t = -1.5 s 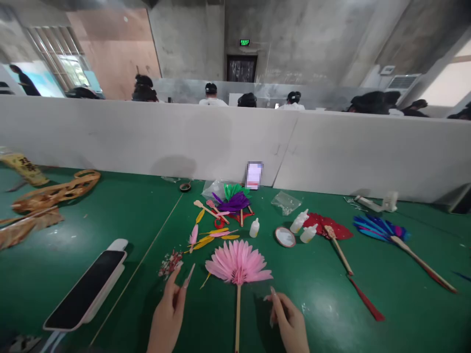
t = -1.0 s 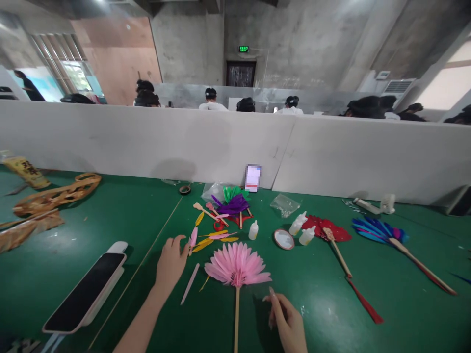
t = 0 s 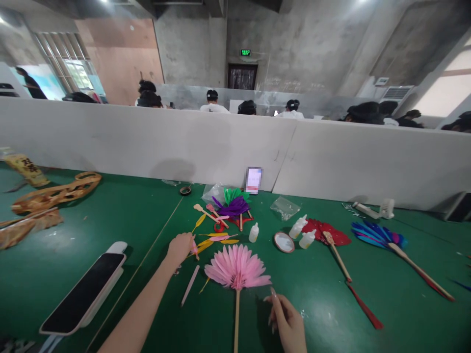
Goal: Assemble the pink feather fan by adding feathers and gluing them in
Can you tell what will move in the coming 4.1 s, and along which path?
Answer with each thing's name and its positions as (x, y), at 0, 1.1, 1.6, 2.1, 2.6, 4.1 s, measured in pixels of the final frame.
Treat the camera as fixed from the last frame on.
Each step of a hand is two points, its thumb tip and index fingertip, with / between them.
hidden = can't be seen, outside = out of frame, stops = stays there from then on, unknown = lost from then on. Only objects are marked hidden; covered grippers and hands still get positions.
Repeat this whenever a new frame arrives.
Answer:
pink feather: (194, 248) (195, 238) (193, 236) (195, 228) (222, 237) (239, 288)
pink feather: hidden hidden hidden hidden (219, 236) (231, 288)
left hand: (194, 236)/(191, 243) (198, 234)/(190, 239) (195, 229)/(193, 238) (196, 226)/(195, 229) (219, 231)/(218, 236) (242, 294)/(234, 305)
right hand: (272, 295)/(266, 302) (273, 296)/(266, 301) (274, 295)/(266, 301) (272, 295)/(266, 302) (246, 301)/(241, 288) (242, 308)/(235, 322)

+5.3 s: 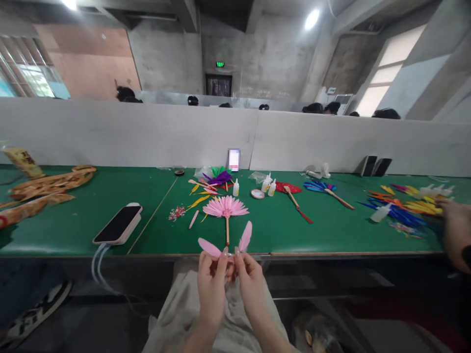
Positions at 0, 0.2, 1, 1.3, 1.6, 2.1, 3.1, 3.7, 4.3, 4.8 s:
pink feather: (246, 236) (265, 227) (258, 212) (250, 214) (221, 236) (214, 251) (204, 246) (207, 248) (203, 249) (204, 251)
pink feather: (210, 248) (209, 248) (205, 245) (202, 220) (201, 225) stops
right hand: (238, 248)/(234, 264) (255, 239)/(250, 249) (258, 220)/(255, 227) (252, 226)/(246, 228) (230, 250)/(228, 262) (231, 260)/(231, 279) (232, 269)/(223, 279) (233, 268)/(233, 283) (224, 272)/(226, 269) (226, 275)/(218, 270)

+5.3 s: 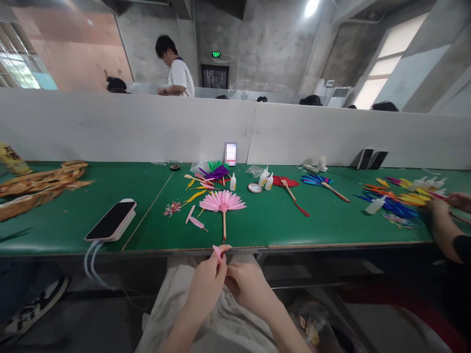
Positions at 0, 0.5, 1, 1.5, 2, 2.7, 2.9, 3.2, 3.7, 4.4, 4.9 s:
pink feather: (218, 253) (218, 255) (212, 252) (211, 254) (205, 252) (192, 252) (162, 247) (190, 228) (143, 212) (167, 182) (182, 182)
left hand: (226, 258)/(231, 248) (231, 263)/(236, 254) (232, 258)/(232, 240) (230, 260)/(228, 240) (223, 252)/(218, 236) (209, 246)/(197, 230) (192, 239)/(181, 226) (213, 226)/(205, 216) (160, 203)/(156, 203) (183, 182)/(178, 179) (196, 182)/(191, 179)
right hand: (227, 279)/(223, 283) (225, 296)/(237, 305) (227, 279)/(243, 290) (223, 286)/(240, 299) (228, 274)/(231, 292) (237, 272)/(237, 288) (258, 255)/(257, 273) (219, 251)/(219, 263) (190, 202)/(192, 210) (204, 208)/(201, 213) unknown

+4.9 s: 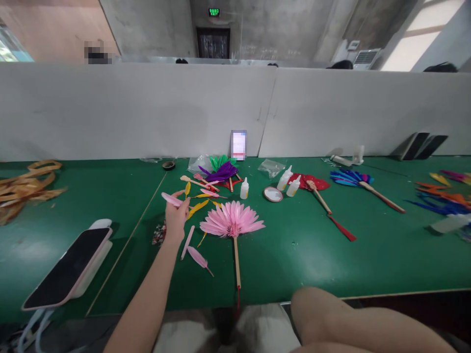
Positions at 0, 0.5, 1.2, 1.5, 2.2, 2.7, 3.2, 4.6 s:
pink feather: (172, 200) (168, 201) (179, 202) (179, 202) (179, 203) (180, 191) (177, 156) (177, 163)
left hand: (192, 199)/(185, 192) (187, 197)/(180, 191) (197, 200)/(191, 194) (198, 200)/(192, 194) (198, 202)/(193, 195) (200, 190)/(195, 183) (206, 157)/(199, 146) (210, 165)/(204, 154)

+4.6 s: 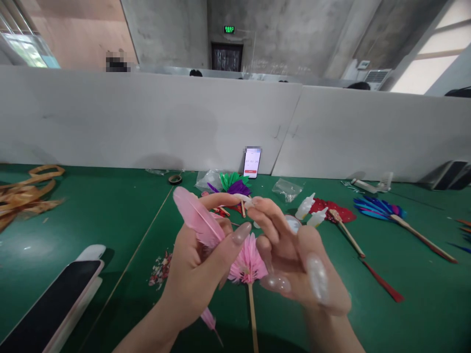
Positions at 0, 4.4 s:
pink feather: (199, 218) (228, 231)
left hand: (247, 225)/(236, 204) (269, 230)/(267, 250)
right hand: (276, 288)/(299, 290) (238, 295)/(281, 212)

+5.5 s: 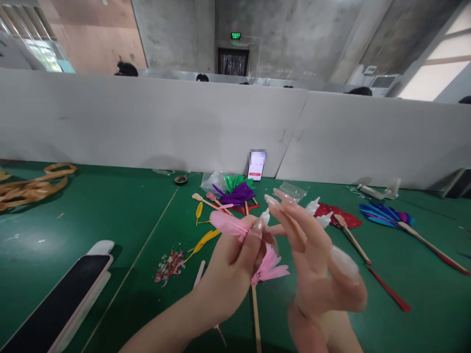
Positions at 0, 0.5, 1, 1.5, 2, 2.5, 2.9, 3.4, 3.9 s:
pink feather: (230, 226) (229, 229) (207, 223) (211, 218) (212, 231) (233, 215) (247, 213) (218, 217) (229, 220)
left hand: (271, 222)/(271, 246) (266, 222)/(267, 235) (254, 210)/(250, 236) (255, 215)/(251, 241) (266, 230)/(258, 221) (269, 234)/(266, 212) (271, 240)/(248, 183) (266, 225)/(238, 179) (269, 227)/(236, 176)

